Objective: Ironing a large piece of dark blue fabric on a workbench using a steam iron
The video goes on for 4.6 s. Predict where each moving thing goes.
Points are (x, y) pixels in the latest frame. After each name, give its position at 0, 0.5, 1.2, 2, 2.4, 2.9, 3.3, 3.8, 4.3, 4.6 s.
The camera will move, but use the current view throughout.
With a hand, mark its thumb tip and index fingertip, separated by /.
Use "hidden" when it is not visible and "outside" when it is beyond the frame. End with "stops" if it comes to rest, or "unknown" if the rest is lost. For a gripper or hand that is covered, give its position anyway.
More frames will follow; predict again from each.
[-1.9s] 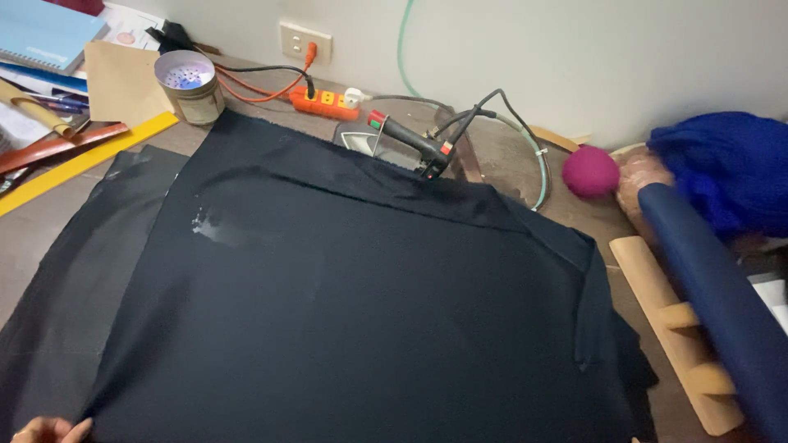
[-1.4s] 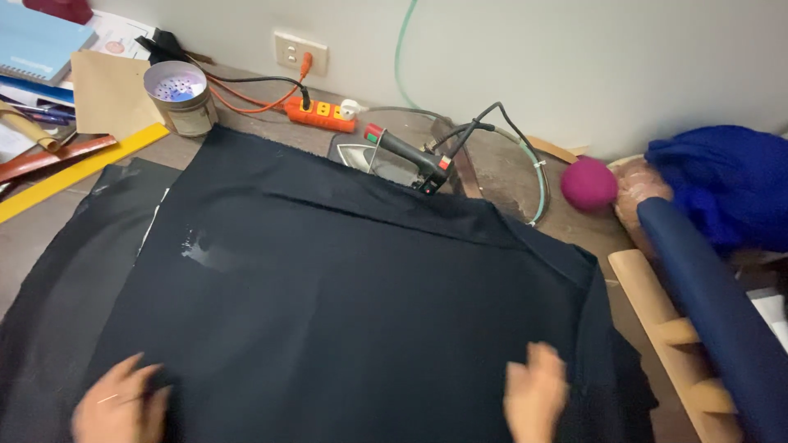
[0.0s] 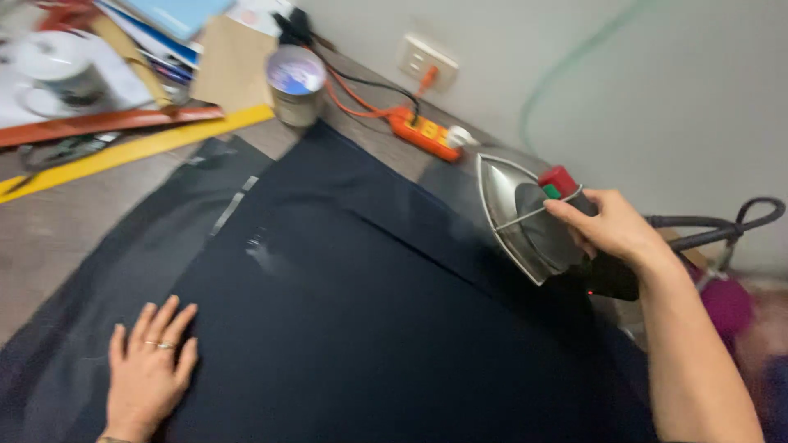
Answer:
steam iron: (547, 226) (570, 423) (510, 391) (300, 257) (288, 270) (390, 335) (524, 400) (528, 431) (424, 382) (331, 325)
left hand: (194, 345)/(191, 306) (159, 354)/(153, 312) (121, 375)/(117, 335) (116, 383)/(111, 343) (114, 383)/(112, 343) (114, 379)/(113, 340) (115, 376)/(115, 337) (114, 375)/(112, 337) (114, 377)/(111, 339) (112, 379)/(108, 342)
right hand: (544, 204)/(574, 233) (578, 424)/(582, 421) (522, 396)/(526, 388) (277, 249)/(300, 240) (276, 272)/(291, 261) (400, 344)/(404, 336) (541, 411)/(545, 414) outside (419, 389)/(424, 373) (307, 316)/(326, 307)

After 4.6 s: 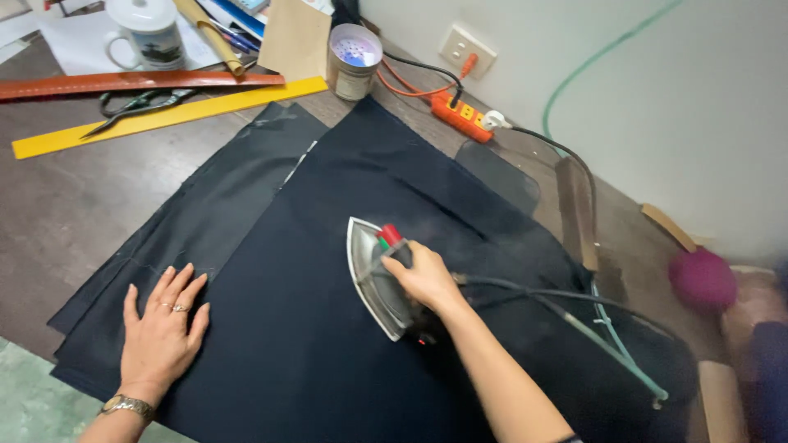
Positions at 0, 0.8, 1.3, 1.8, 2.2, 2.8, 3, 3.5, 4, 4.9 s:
steam iron: (387, 278) (306, 264) (327, 197) (307, 269) (306, 201) (376, 242) (436, 281) (584, 382) (524, 367) (316, 215)
right hand: (384, 259)/(394, 257) (283, 245)/(331, 251) (310, 168)/(345, 182) (291, 249)/(332, 251) (280, 169)/(328, 177) (378, 236)/(387, 225) (444, 275)/(451, 268) (599, 381)/(603, 386) (548, 374)/(544, 361) (315, 200)/(336, 188)

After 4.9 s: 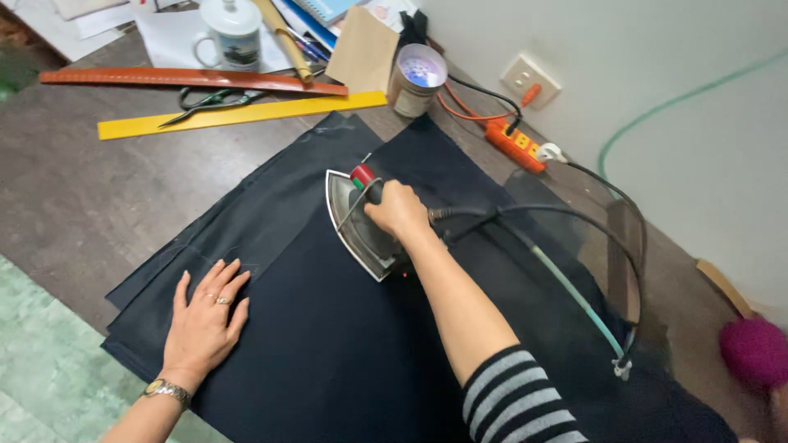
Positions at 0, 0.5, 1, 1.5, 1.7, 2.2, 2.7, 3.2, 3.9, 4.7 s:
steam iron: (367, 224) (346, 263) (306, 286) (338, 282) (340, 291) (365, 228) (328, 315) (478, 403) outside (375, 369)
left hand: (247, 303)/(248, 275) (244, 297)/(240, 268) (193, 289)/(186, 271) (204, 285)/(200, 274) (225, 301)/(204, 273) (221, 309)/(203, 273) (223, 309)/(203, 272) (215, 304)/(200, 266) (215, 301)/(201, 266) (208, 299)/(206, 270)
right hand: (369, 209)/(389, 200) (356, 257)/(365, 251) (318, 273)/(336, 264) (350, 273)/(368, 261) (355, 280)/(370, 268) (375, 215)/(390, 211) (349, 309)/(359, 297) (502, 414)/(507, 400) outside (384, 371)/(397, 359)

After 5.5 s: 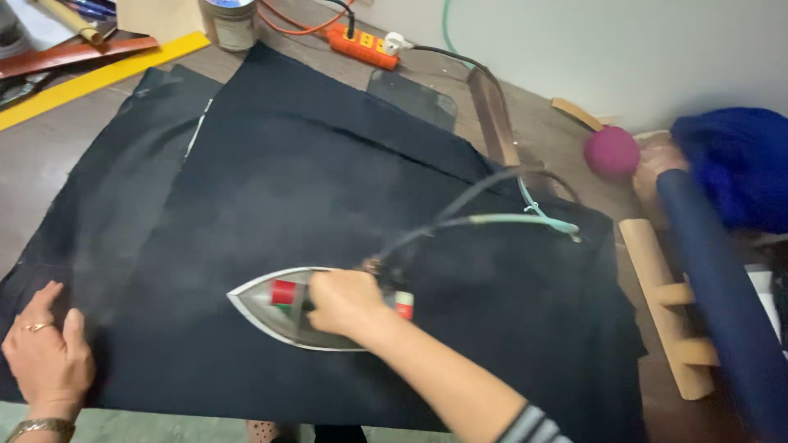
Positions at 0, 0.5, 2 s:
steam iron: (308, 308) (512, 316) (276, 276)
left hand: (74, 314)/(60, 285) (96, 312)/(71, 284) (95, 316)/(73, 292)
right hand: (321, 311)/(330, 301) (532, 316)/(530, 305) (265, 269)/(287, 250)

